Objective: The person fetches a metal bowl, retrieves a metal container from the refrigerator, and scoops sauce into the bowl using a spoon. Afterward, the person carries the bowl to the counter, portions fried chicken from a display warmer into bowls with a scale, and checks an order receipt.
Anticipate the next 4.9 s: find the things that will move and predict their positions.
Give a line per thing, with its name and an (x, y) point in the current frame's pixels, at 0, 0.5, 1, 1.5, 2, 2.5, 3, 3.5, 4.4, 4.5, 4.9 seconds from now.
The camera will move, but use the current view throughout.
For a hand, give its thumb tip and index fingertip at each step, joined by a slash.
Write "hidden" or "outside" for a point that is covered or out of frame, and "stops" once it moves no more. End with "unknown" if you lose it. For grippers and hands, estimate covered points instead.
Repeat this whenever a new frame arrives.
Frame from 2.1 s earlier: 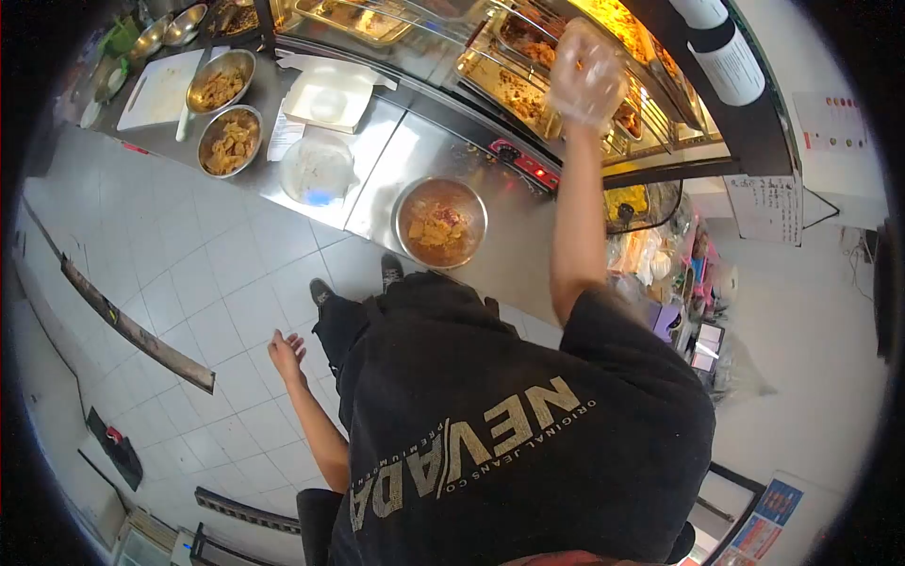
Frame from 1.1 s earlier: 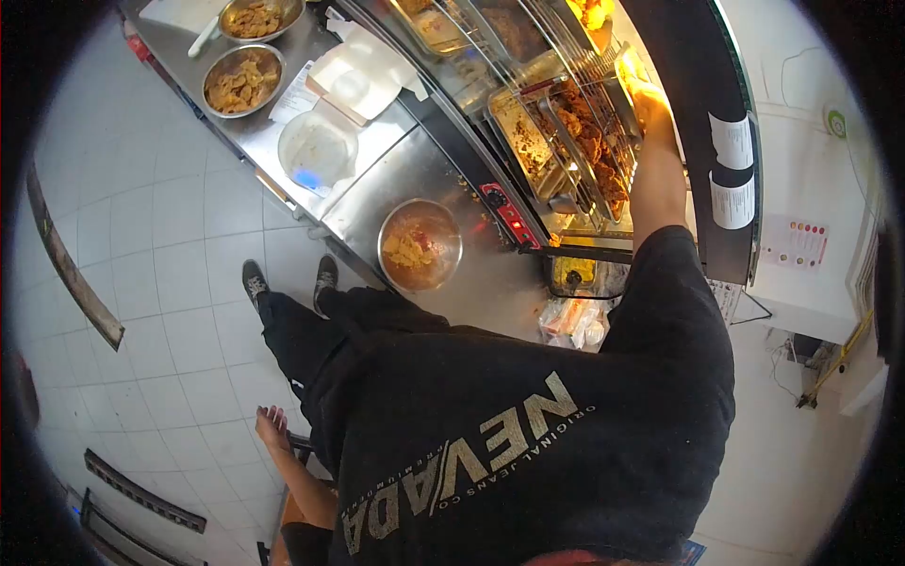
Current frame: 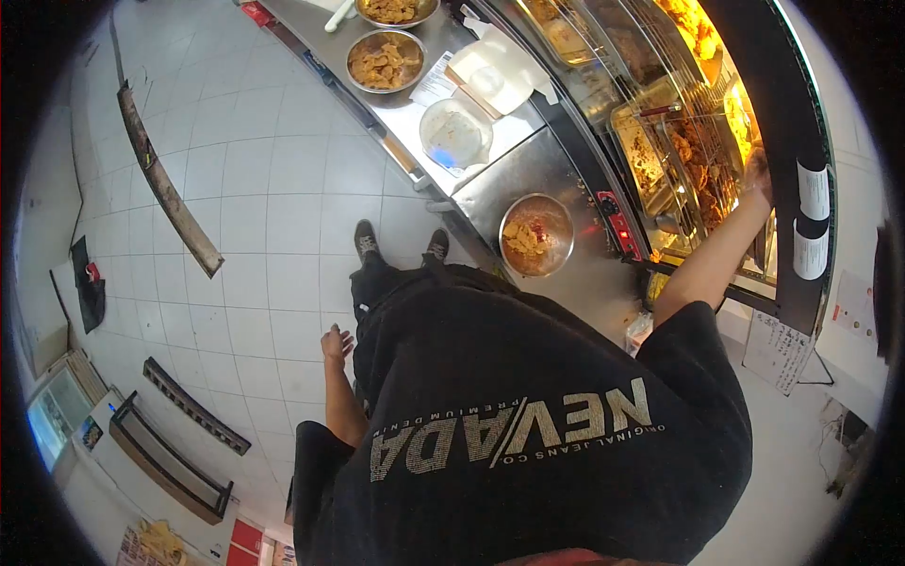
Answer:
fried chicken piece: hidden (480, 124) (465, 139) stops
handful of fried chicken pieces: hidden hidden hidden hidden hidden (751, 152) (505, 133) (519, 119) (481, 145) stops
left hand: (334, 323)/(337, 327) (311, 303)/(317, 307) (328, 321)/(330, 322) (319, 302)/(325, 303) (447, 151)/(425, 141) (318, 256)/(317, 254) (312, 326)/(318, 330) (300, 321)/(310, 322) (307, 297)/(316, 301) (314, 295)/(320, 301) (307, 294)/(317, 298)
right hand: (774, 153)/(768, 148) (465, 121)/(468, 116) (752, 147)/(750, 153) (753, 124)/(752, 127) (770, 134)/(767, 129) (760, 155)/(758, 137) (502, 115)/(497, 113) (521, 111)/(517, 106) (725, 156)/(733, 155) (728, 166)/(732, 168) (492, 149)/(494, 142)

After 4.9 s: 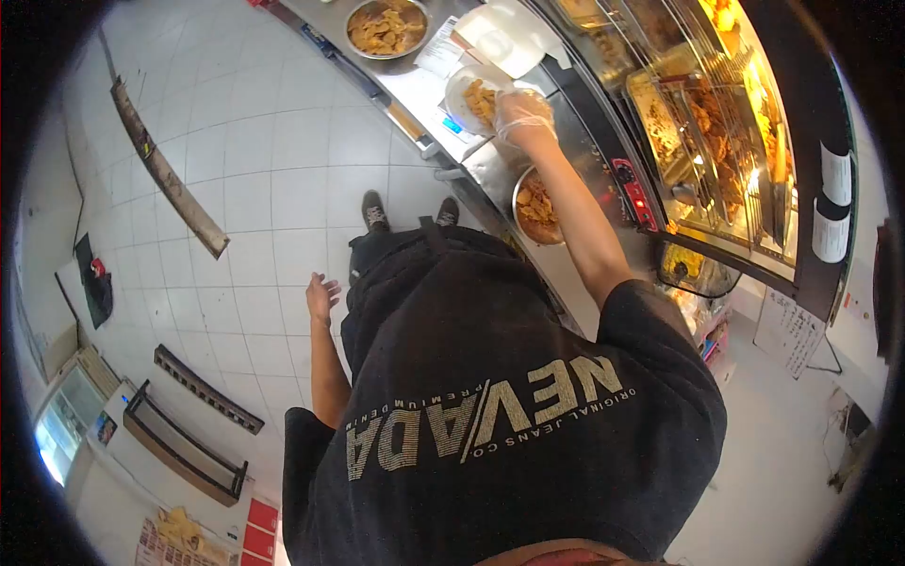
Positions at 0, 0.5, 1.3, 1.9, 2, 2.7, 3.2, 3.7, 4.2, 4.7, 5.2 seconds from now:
metal bowl with red sauce and chicken: (542, 207) (542, 207) (542, 207) (542, 207) (542, 207) (542, 207) (542, 207) (542, 207) (542, 207) (553, 206) (560, 201)
clear plastic weighing bowl: (477, 99) (477, 99) (477, 99) (477, 99) (477, 99) (477, 99) (477, 99) (477, 99) (508, 108) (591, 192) (514, 119)
fried chicken piece: (478, 102) (478, 102) (478, 102) (478, 102) (478, 102) (478, 102) (478, 102) (478, 102) (504, 112) hidden hidden
handful of fried chicken pieces: (495, 105) (573, 96) hidden hidden hidden hidden hidden hidden hidden hidden hidden
left hand: (313, 272)/(324, 275) (305, 275)/(318, 275) (331, 207)/(343, 209) (303, 264)/(315, 265) (305, 269)/(317, 270) (296, 271)/(308, 271) (309, 271)/(320, 272) (303, 258)/(314, 261) (322, 223)/(332, 226) (532, 201)/(516, 183) (483, 171)/(479, 171)
right hand: (506, 114)/(507, 107) (573, 99)/(577, 98) (771, 141)/(768, 149) (491, 105)/(490, 94) (499, 103)/(498, 94) (480, 86)/(480, 81) (730, 108)/(730, 108) (757, 117)/(756, 135) (531, 133)/(533, 137) (598, 225)/(617, 208) (542, 142)/(552, 135)

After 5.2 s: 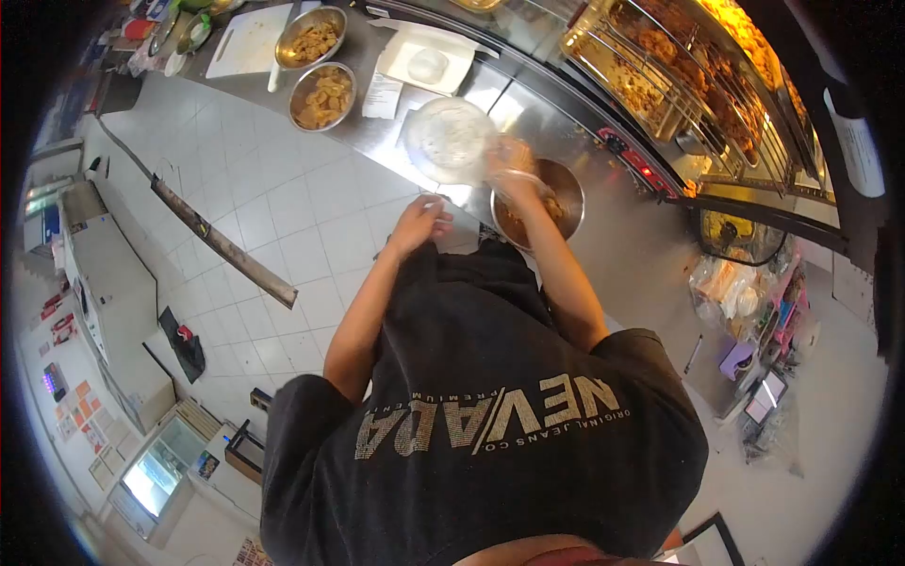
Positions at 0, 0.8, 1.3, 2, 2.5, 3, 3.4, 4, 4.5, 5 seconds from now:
metal bowl with red sauce and chicken: (540, 204) (540, 204) (540, 204) (540, 204) (540, 204) (540, 204) (540, 204) (453, 155) (231, 86) (244, 36)
clear plastic weighing bowl: (451, 140) (423, 129) stops
left hand: (439, 202)/(443, 201) (332, 182)/(338, 185) (334, 254)/(339, 257) (346, 271)/(346, 270) (323, 242)/(327, 246) (330, 245)/(333, 250) (324, 224)/(326, 228) (346, 162)/(356, 159) (206, 104)/(214, 100) (226, 58)/(238, 62)
right hand: (489, 151)/(500, 138) (711, 3)/outside outside outside outside (685, 99)/(684, 86) (575, 239)/(580, 248) (489, 180)/(490, 187) (282, 87)/(295, 91) (323, 112)/(331, 131)

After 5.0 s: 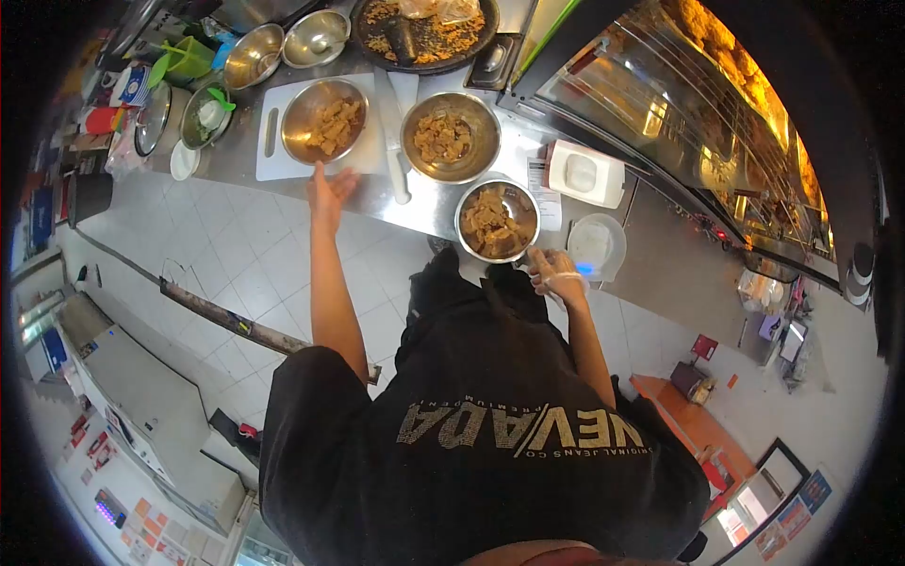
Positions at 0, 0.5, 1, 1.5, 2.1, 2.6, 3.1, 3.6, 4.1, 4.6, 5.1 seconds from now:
left hand: (322, 163)/(330, 165) (456, 239)/(458, 239) (542, 284)/(531, 271) (572, 261)/(553, 251) (557, 239)/(545, 219) (562, 239)/(550, 216) (555, 246)/(547, 227) (555, 252)/(546, 234) (560, 263)/(551, 246) (488, 329)/(477, 324) (486, 375)/(471, 373)
right hand: (531, 251)/(534, 265) (548, 245)/(545, 253) (644, 263)/(639, 262) (634, 248)/(632, 250) (643, 319)/(643, 326) (639, 325)/(637, 330) (638, 321)/(639, 328) (639, 321)/(640, 326) (640, 317)/(640, 322) (640, 302)/(643, 305) (658, 273)/(651, 274)

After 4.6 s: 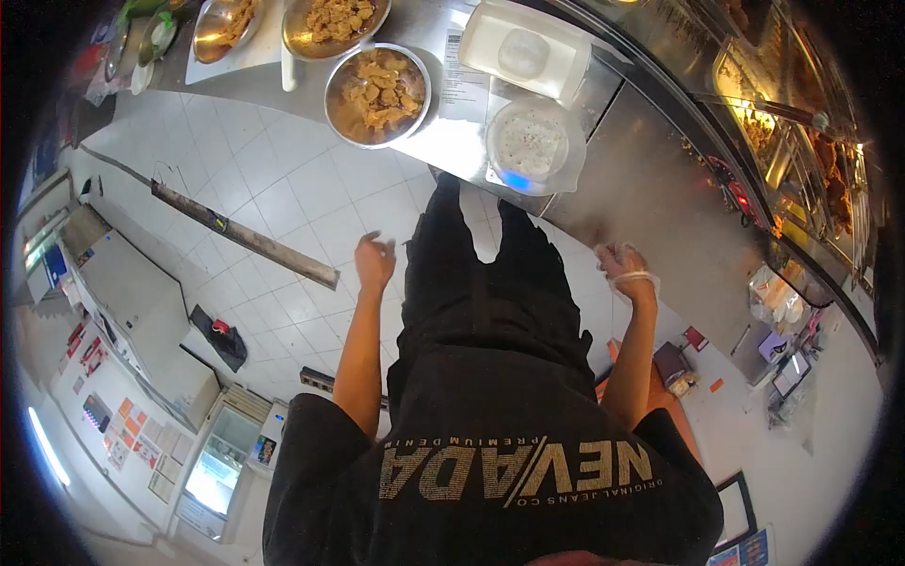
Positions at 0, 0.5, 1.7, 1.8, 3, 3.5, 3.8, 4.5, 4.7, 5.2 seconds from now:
left hand: (390, 241)/(381, 233) (397, 297)/(385, 292) (295, 174)/(299, 162) (286, 169)/(291, 158) (233, 140)/(216, 116) (165, 107)/(166, 102) (139, 73)/(145, 71) (152, 75)/(159, 67) (153, 51)/(166, 31) (405, 183)/(429, 154)
right hand: (601, 250)/(607, 257) (617, 207)/(610, 208) (446, 47)/(530, 37) (452, 45)/(533, 34) (299, 12)/(309, 15) outside outside (169, 67)/(183, 71) (288, 167)/(306, 175) (448, 244)/(449, 244)

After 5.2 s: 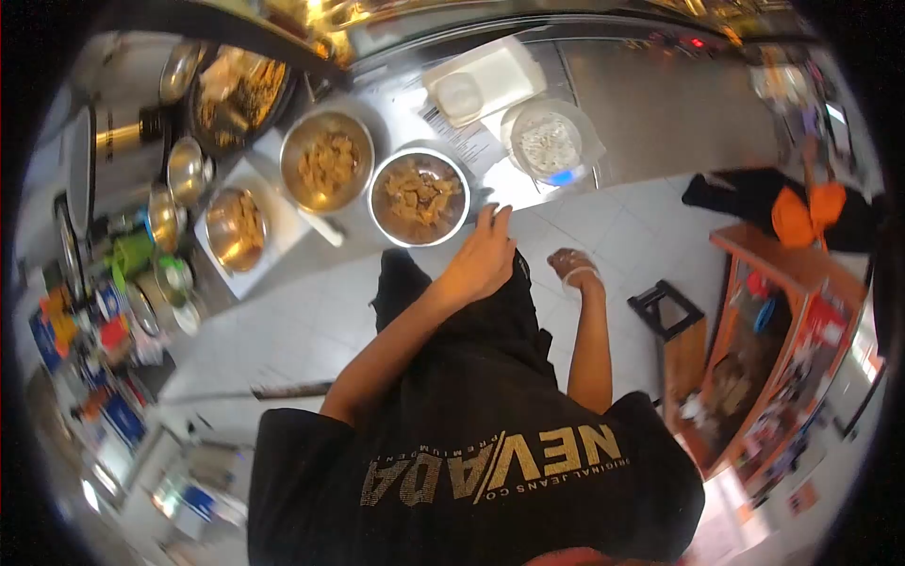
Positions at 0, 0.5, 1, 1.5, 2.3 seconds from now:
left hand: (508, 243)/(506, 210) (495, 189)/(479, 157) (496, 183)/(477, 157) (493, 157)/(455, 134) (499, 193)/(480, 167)
right hand: (555, 265)/(554, 264) (580, 285)/(577, 287) (572, 268)/(571, 272) stops

